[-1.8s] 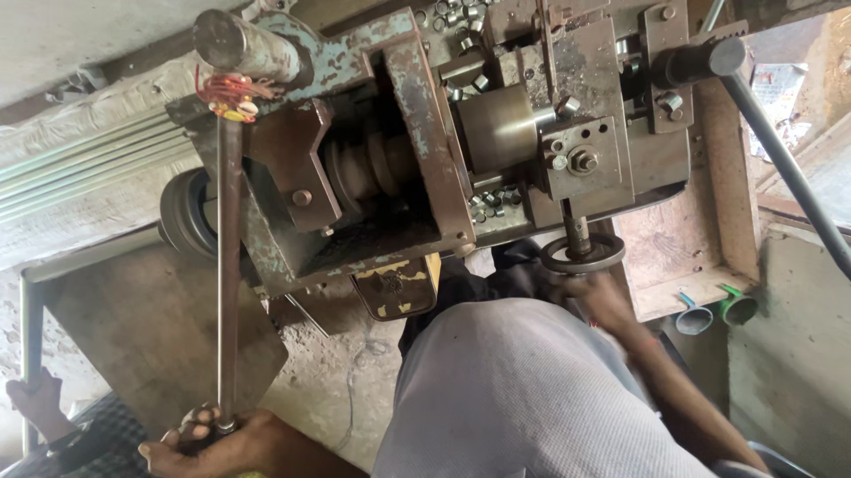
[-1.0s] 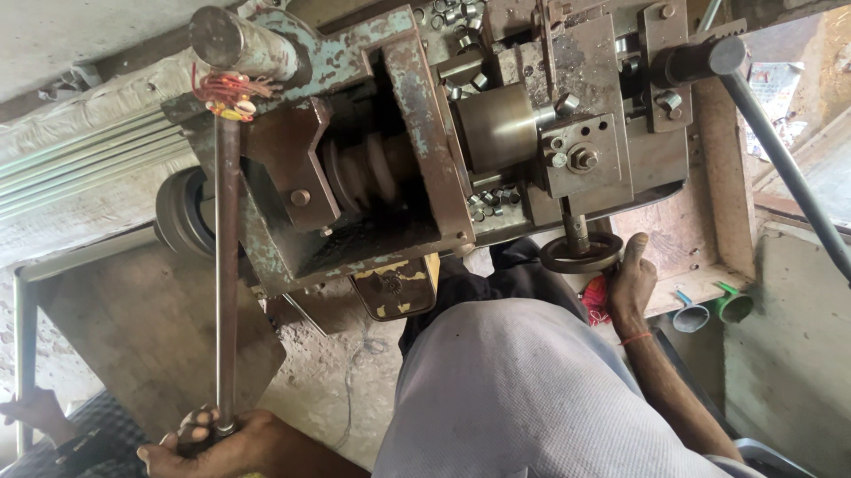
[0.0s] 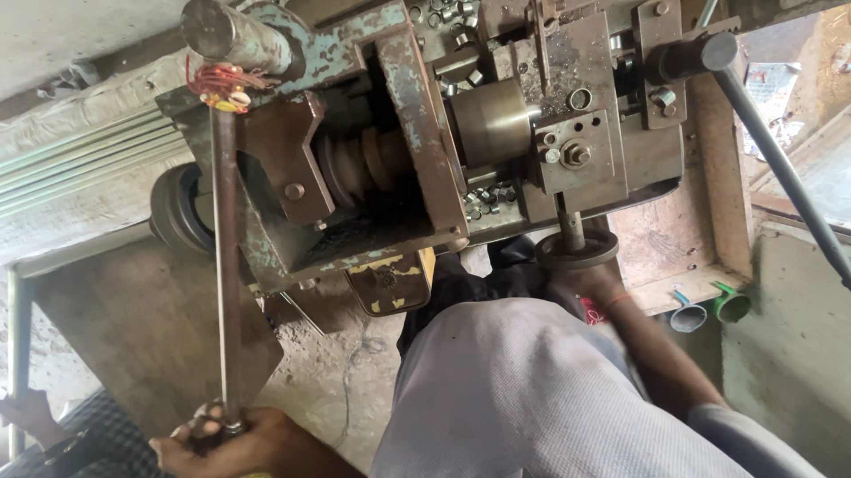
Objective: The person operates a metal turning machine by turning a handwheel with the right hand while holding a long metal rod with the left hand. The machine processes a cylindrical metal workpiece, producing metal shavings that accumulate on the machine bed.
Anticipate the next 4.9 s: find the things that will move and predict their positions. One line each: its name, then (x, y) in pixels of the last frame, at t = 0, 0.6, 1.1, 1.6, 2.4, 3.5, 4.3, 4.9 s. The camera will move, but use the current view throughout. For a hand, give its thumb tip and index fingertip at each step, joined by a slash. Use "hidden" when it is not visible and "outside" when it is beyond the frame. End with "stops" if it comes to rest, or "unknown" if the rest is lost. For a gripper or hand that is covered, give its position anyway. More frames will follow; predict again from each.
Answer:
left hand: (170, 432)/(183, 429) (137, 457)/(168, 444) (137, 452)/(170, 440) (137, 456)/(169, 441) (153, 451)/(167, 439) (135, 457)/(169, 441) (175, 430)/(142, 444) (136, 452)/(170, 440)
right hand: (560, 263)/(554, 261) (579, 258)/(571, 247) (637, 236)/(603, 262) (563, 258)/(563, 284) (561, 267)/(555, 263) (642, 231)/(615, 271) (568, 280)/(564, 273) (585, 267)/(577, 253)

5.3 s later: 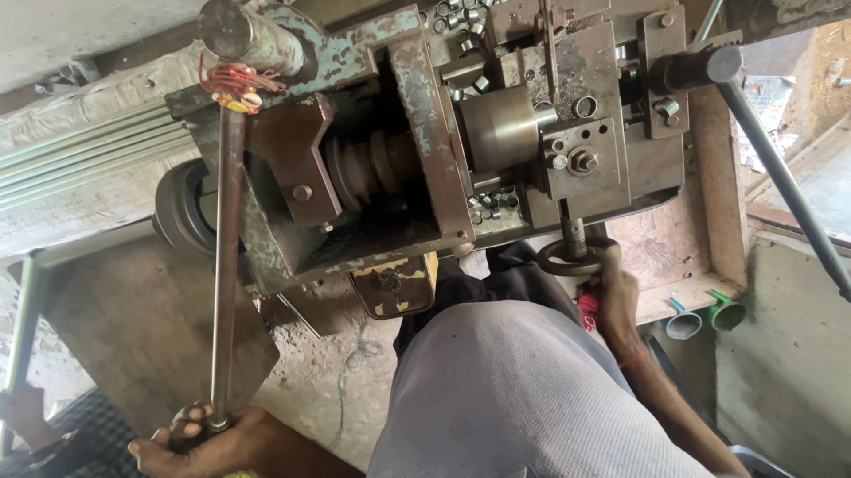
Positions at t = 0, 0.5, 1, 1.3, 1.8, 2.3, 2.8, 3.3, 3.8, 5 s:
left hand: (133, 452)/(163, 437) (135, 448)/(165, 434) (135, 452)/(168, 437) (162, 434)/(154, 440) (128, 448)/(163, 437) (129, 448)/(165, 438) (131, 449)/(169, 436) (131, 451)/(166, 436) (148, 447)/(178, 438) (131, 450)/(168, 437)
right hand: (604, 254)/(579, 266) (645, 236)/(613, 274) (567, 257)/(565, 259) (559, 280)/(552, 274) (571, 274)/(561, 277) (612, 249)/(587, 267) (644, 238)/(613, 277) (589, 259)/(585, 257) (570, 262)/(558, 257) (646, 237)/(615, 276)

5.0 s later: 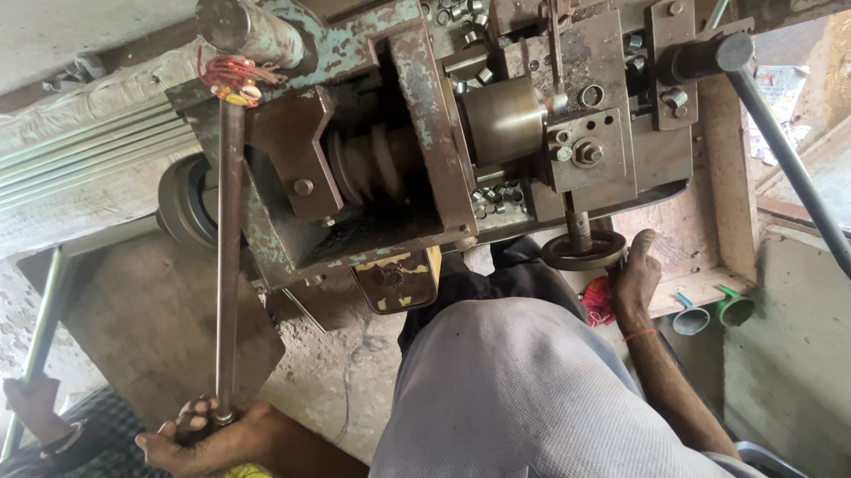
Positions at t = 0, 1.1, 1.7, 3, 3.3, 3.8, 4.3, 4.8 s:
left hand: (138, 445)/(174, 432) (153, 438)/(175, 429) (137, 442)/(168, 430) (140, 441)/(173, 429) (159, 442)/(186, 428) (133, 446)/(170, 434) (142, 441)/(172, 429) (144, 441)/(173, 429)
right hand: (652, 232)/(620, 272) (566, 263)/(555, 256) (586, 257)/(571, 279) (578, 276)/(574, 276) (578, 257)/(572, 246) (572, 260)/(568, 255) (650, 232)/(613, 263) (590, 259)/(582, 285)

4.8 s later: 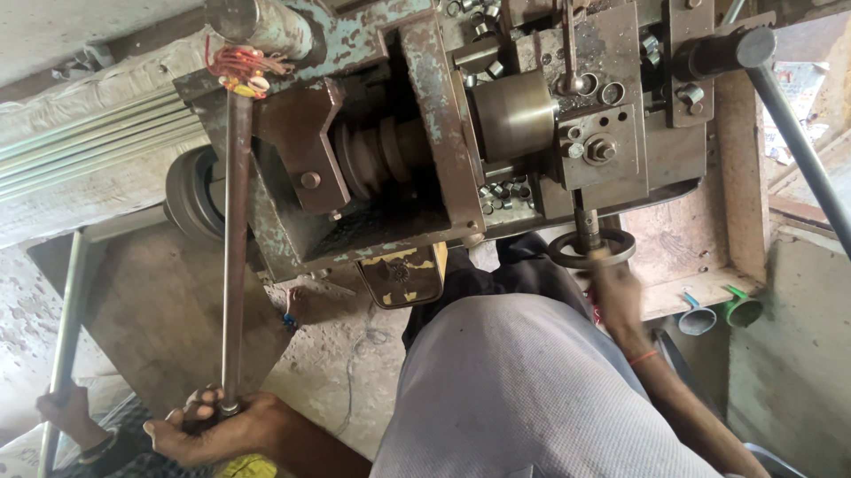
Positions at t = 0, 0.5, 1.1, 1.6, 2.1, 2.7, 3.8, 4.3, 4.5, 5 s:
right hand: (595, 257)/(586, 283) (574, 281)/(571, 276) (586, 270)/(574, 267) (630, 246)/(600, 259) (658, 232)/(623, 272) (604, 262)/(600, 265) (599, 255)/(581, 264) (658, 230)/(620, 267) (646, 236)/(616, 263) (600, 265)/(591, 268)

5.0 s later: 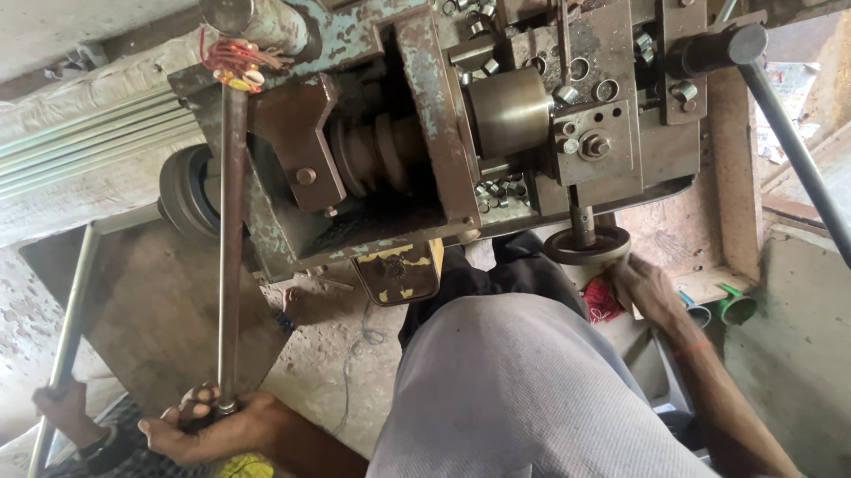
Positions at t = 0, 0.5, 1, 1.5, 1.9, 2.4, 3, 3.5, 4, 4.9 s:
left hand: (144, 430)/(173, 419) (145, 434)/(173, 420) (139, 434)/(170, 423) (142, 434)/(174, 420) (142, 432)/(172, 422) (146, 433)/(179, 420) (139, 434)/(170, 421) (140, 433)/(167, 419) (141, 435)/(169, 418) (212, 409)/(167, 429)
right hand: (598, 266)/(589, 269) (564, 263)/(552, 255) (564, 269)/(562, 268) (651, 232)/(617, 270) (575, 259)/(569, 277) (562, 273)/(554, 268) (593, 259)/(585, 247) (648, 240)/(608, 252) (651, 236)/(618, 274) (577, 257)/(564, 247)

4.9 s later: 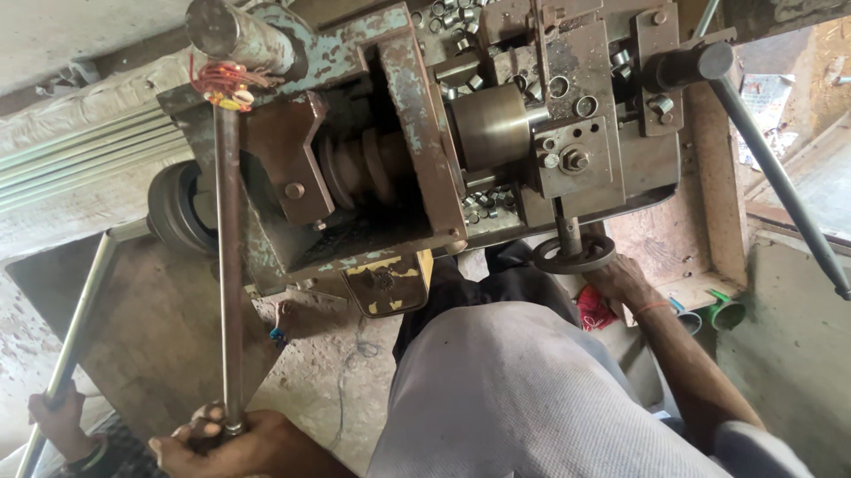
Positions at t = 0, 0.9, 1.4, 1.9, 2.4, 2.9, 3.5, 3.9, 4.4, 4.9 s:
left hand: (202, 421)/(157, 442) (127, 447)/(161, 437) (130, 449)/(169, 437) (133, 445)/(167, 431) (143, 444)/(176, 428) (131, 451)/(164, 436) (135, 451)/(165, 435) (137, 451)/(164, 435) (145, 451)/(170, 435) (125, 451)/(162, 439)
right hand: (567, 261)/(555, 251) (630, 243)/(594, 257) (636, 240)/(604, 281) (594, 274)/(589, 273) (560, 276)/(552, 268) (556, 267)/(556, 274) (646, 236)/(608, 272) (551, 271)/(551, 269) (568, 271)/(560, 272) (577, 267)/(573, 261)

